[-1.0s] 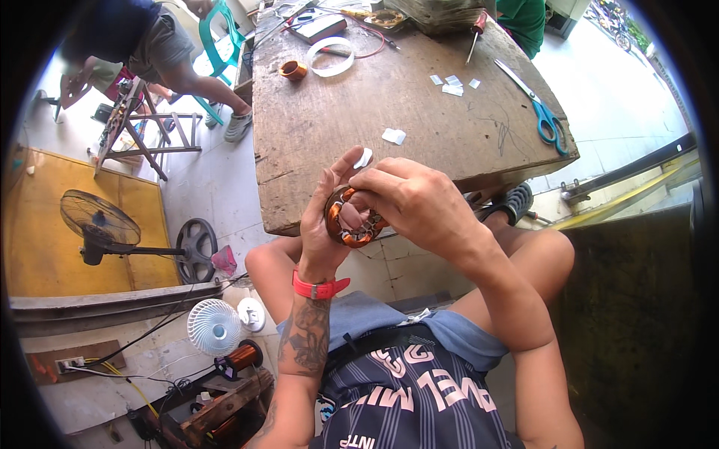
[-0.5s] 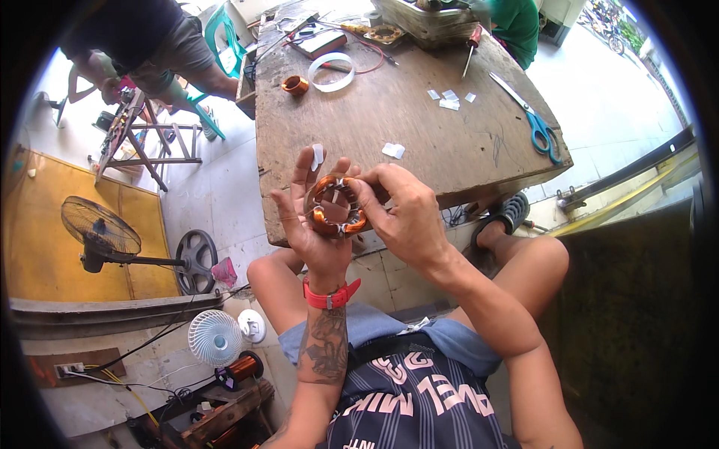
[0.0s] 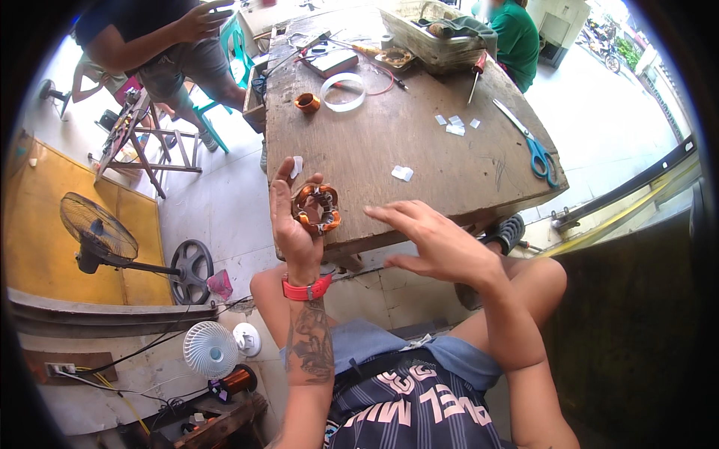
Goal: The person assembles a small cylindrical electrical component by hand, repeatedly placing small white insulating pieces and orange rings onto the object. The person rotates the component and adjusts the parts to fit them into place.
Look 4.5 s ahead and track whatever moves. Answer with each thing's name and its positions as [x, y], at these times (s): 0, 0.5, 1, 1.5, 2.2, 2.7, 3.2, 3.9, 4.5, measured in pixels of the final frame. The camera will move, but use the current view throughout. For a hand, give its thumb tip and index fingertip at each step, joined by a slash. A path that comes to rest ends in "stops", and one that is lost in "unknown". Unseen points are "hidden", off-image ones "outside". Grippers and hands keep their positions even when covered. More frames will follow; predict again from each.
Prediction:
small motor stator with copper coils: [317, 209] [329, 207] [335, 188] [333, 199] [332, 187] stops
small white insulating pieces: [297, 167] [324, 173] [328, 158] [322, 173] [331, 166] [309, 170] [294, 148] [343, 150] [343, 150]
left hand: [272, 187]/[290, 162] [322, 192]/[323, 171] [328, 176]/[324, 156] [320, 190]/[321, 178] [342, 187]/[327, 165] [293, 184]/[306, 170] [289, 153]/[291, 150] [294, 150]/[300, 143] [281, 288]/[276, 284]
right hand: [384, 257]/[370, 204] [434, 207]/[437, 193] [412, 182]/[427, 181] [402, 193]/[416, 189] [407, 189]/[423, 184] [404, 153]/[417, 151] [488, 116]/[490, 118] [427, 170]/[429, 164] [458, 170]/[464, 158]

